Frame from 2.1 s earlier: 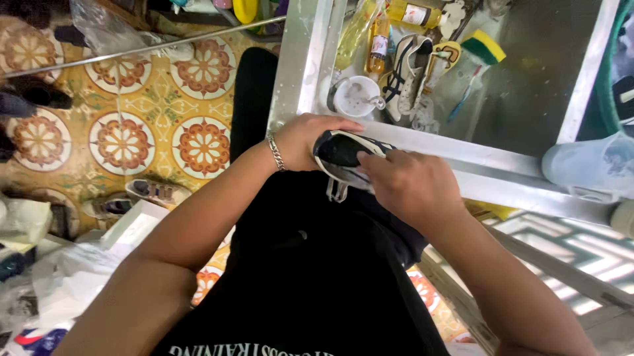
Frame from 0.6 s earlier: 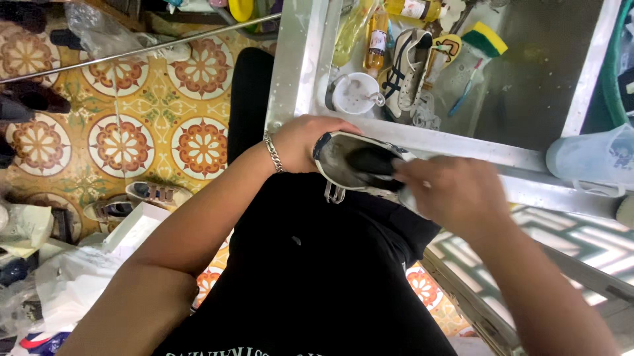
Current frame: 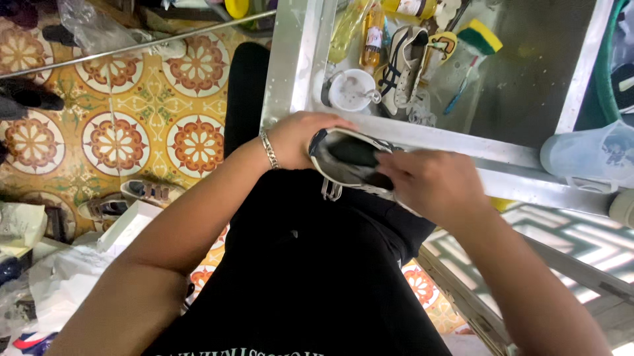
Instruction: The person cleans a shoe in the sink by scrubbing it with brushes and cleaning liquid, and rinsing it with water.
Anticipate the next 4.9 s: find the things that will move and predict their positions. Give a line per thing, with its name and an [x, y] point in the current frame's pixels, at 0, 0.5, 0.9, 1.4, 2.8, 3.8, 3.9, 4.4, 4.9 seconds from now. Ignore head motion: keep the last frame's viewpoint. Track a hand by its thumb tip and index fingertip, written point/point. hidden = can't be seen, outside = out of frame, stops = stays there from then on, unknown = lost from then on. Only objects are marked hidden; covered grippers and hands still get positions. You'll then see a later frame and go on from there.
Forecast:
black scrubbing brush: [371, 157] [404, 169] [401, 170] [386, 164] [362, 155] [407, 169] [377, 153] [361, 153] [365, 150]
right hand: [394, 167]/[393, 167] [414, 177]/[412, 177] [412, 178]/[408, 176] [407, 177]/[403, 175] [384, 167]/[383, 171] [415, 179]/[410, 174] [395, 168]/[395, 165] [385, 169]/[380, 165] [382, 165]/[381, 166]

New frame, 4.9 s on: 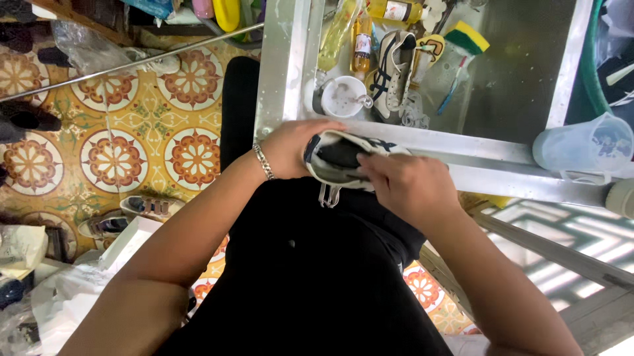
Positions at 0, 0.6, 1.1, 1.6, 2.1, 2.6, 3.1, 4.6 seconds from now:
white sneaker with navy stripes: [357, 160] [357, 167] [360, 168] [371, 167] [375, 141] [364, 115] [400, 33] [393, 22]
black scrubbing brush: [355, 157] [393, 175] [403, 179] [414, 188] [445, 152] [440, 106] [416, 125] [419, 14]
left hand: [328, 177]/[345, 133] [324, 177]/[343, 138] [325, 178]/[344, 139] [332, 181]/[345, 122] [352, 171]/[353, 120] [316, 95]/[325, 95] [359, 15]/[394, 15] outside/[371, 2]
right hand: [372, 171]/[371, 172] [404, 182]/[406, 181] [412, 189]/[409, 184] [417, 201]/[419, 194] [415, 169]/[419, 178] [391, 147]/[409, 141] [422, 154]/[437, 132] [403, 65]/[402, 40]

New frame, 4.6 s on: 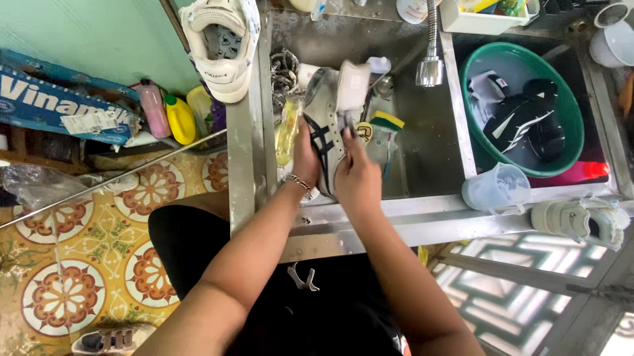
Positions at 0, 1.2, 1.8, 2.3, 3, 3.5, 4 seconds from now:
white sneaker with navy stripes: [331, 129] [342, 159] [346, 165] [349, 165] [343, 143] [341, 135] [322, 126]
black scrubbing brush: [349, 127] [345, 206] [351, 202] [377, 186] hidden hidden [336, 160]
left hand: [298, 119]/[311, 117] [332, 129]/[333, 134] [339, 134]/[339, 141] [335, 141]/[338, 136] [315, 127]/[328, 126] [313, 122]/[326, 126] [296, 114]/[305, 116]
right hand: [347, 161]/[342, 145] [373, 212]/[374, 213] [378, 209]/[377, 210] [377, 195]/[377, 199] [348, 185]/[344, 190] [351, 164]/[347, 161] [337, 172]/[337, 173]

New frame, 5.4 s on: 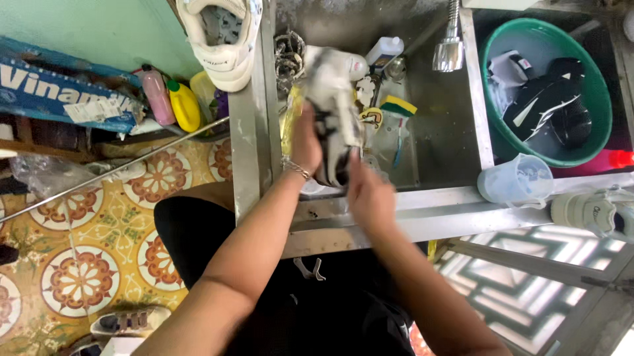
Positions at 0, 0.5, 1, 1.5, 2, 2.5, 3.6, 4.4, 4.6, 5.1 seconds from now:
white sneaker with navy stripes: [331, 117] [349, 127] [335, 118] [349, 132] [328, 110] [357, 133] [354, 130] [349, 129] [324, 109] [347, 126]
black scrubbing brush: [349, 160] [365, 142] [349, 162] [370, 137] [340, 174] hidden hidden hidden [343, 162] [345, 163]
left hand: [313, 110]/[332, 116] [321, 114]/[338, 120] [309, 111]/[317, 109] [320, 118]/[329, 112] [307, 106]/[320, 103] [328, 127]/[334, 116] [316, 112]/[322, 107] [319, 114]/[332, 112] [296, 105]/[300, 97] [313, 105]/[323, 100]
right hand: [358, 165]/[357, 164] [361, 156]/[357, 145] [354, 169]/[349, 166] [363, 158]/[360, 158] [353, 179]/[351, 183] [369, 162]/[366, 161] [361, 161]/[361, 166] [362, 158]/[361, 168] [350, 174]/[350, 178] [360, 157]/[363, 167]

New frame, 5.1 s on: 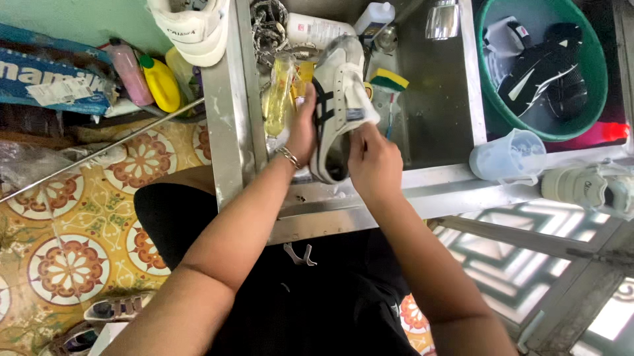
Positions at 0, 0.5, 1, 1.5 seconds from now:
white sneaker with navy stripes: [337, 107] [337, 100] [329, 96] [330, 112]
black scrubbing brush: [334, 148] [336, 149] [341, 145] [388, 184]
left hand: [300, 84]/[310, 78] [308, 92]/[314, 92] [290, 89]/[300, 81] [298, 97]/[304, 91]
right hand: [350, 141]/[354, 151] [350, 152]/[348, 160] [343, 153]/[341, 155] [391, 211]/[391, 196]

